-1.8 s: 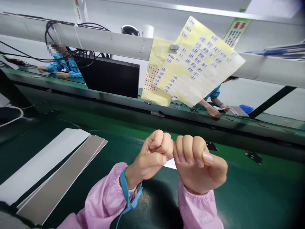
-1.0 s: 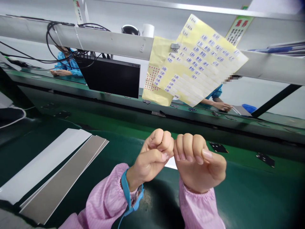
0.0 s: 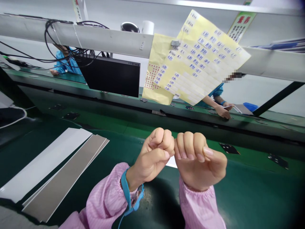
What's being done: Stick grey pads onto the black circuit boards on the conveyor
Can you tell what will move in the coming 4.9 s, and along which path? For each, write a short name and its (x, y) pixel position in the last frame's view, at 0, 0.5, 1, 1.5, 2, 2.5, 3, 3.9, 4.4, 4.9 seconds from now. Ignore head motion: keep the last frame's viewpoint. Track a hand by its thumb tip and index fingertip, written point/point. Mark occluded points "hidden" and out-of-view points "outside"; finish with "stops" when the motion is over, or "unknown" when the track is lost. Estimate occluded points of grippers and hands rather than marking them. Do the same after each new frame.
left hand: (174, 156)/(154, 148) (174, 157)/(154, 149) (172, 156)/(153, 148) (175, 156)/(153, 148) (172, 157)/(153, 148) (172, 157)/(153, 148) (171, 157)/(153, 148) (173, 156)/(152, 148) (172, 157)/(153, 148) (168, 159)/(152, 148)

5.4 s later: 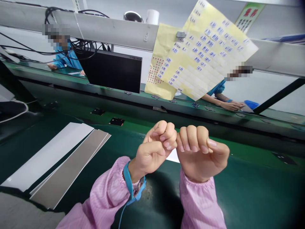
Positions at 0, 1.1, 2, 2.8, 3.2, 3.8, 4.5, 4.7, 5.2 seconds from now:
small grey adhesive pad: hidden (155, 155) (143, 133) (140, 127) (144, 128) hidden hidden hidden hidden
small grey adhesive pad: hidden hidden hidden hidden hidden (150, 139) (149, 139) (149, 139) (145, 128)
left hand: (164, 157)/(155, 139) (151, 154)/(154, 153) (146, 153)/(148, 151) (145, 153)/(146, 150) (145, 153)/(147, 149) (145, 153)/(148, 147) stops
right hand: (213, 138)/(206, 153) (157, 155)/(156, 155) (143, 132)/(144, 133) (141, 126)/(141, 127) (146, 129)/(143, 128) (153, 140)/(150, 140) (151, 139)/(150, 140) (151, 139)/(150, 140) (147, 127)/(146, 128)

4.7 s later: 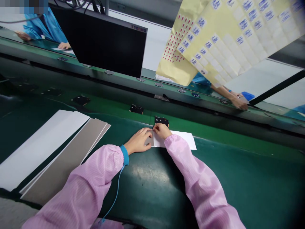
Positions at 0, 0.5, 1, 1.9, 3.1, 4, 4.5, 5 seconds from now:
small grey adhesive pad: (153, 129) (148, 117) (145, 110) (153, 112) hidden hidden hidden hidden
left hand: (150, 144)/(152, 138) (149, 143)/(152, 138) (150, 143)/(152, 137) (149, 142)/(153, 138) (152, 148)/(154, 140) stops
right hand: (155, 129)/(153, 130) (150, 117)/(149, 118) (145, 110)/(145, 111) (155, 117)/(152, 114) (153, 139)/(154, 137) (154, 137)/(154, 135) stops

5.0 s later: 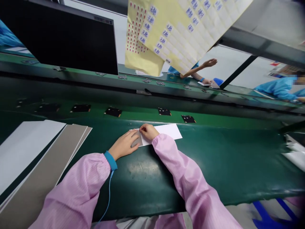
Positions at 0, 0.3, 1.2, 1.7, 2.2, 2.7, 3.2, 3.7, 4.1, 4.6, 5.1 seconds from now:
small grey adhesive pad: (139, 130) (139, 130) (125, 111) (130, 112) (135, 113) hidden hidden hidden hidden hidden hidden
small grey adhesive pad: hidden hidden hidden hidden hidden hidden hidden hidden (140, 132) (132, 111) (135, 112)
right hand: (142, 131)/(140, 131) (141, 130)/(140, 132) (126, 111)/(127, 112) (131, 112)/(132, 112) (137, 115)/(134, 115) (138, 137)/(136, 129) (139, 135)/(140, 134) (139, 131)/(140, 132) (142, 133)/(141, 133) (133, 110)/(132, 112) (136, 111)/(135, 112)

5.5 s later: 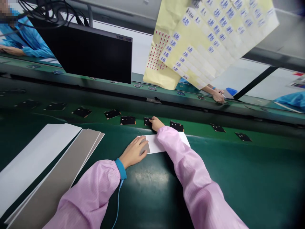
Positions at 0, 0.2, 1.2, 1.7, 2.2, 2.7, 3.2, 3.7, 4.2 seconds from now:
small grey adhesive pad: hidden hidden (143, 125) (143, 122) (148, 122) hidden hidden hidden hidden
small grey adhesive pad: hidden hidden hidden hidden hidden hidden hidden (148, 141) (152, 119)
right hand: (154, 123)/(149, 121) (155, 127)/(151, 126) (144, 124)/(144, 126) (144, 121)/(144, 122) (150, 123)/(147, 122) (154, 133)/(152, 129) (148, 143)/(148, 142) (149, 140)/(148, 141) (152, 119)/(152, 119)

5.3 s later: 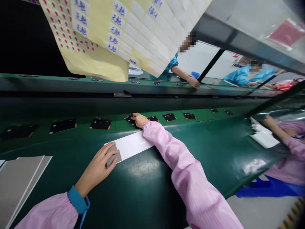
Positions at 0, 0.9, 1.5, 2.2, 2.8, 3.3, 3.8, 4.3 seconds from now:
small grey adhesive pad: hidden hidden (131, 145) (127, 120) (134, 119) (139, 119) (143, 119) hidden
left hand: (116, 160)/(118, 153) (124, 162)/(124, 151) (131, 154)/(131, 148) (129, 153)/(130, 149) stops
right hand: (135, 120)/(131, 119) (123, 154)/(125, 152) (134, 144)/(133, 145) (128, 119)/(128, 120) (135, 119)/(134, 120) (140, 118)/(139, 119) (147, 121)/(143, 120) (134, 144)/(132, 144)

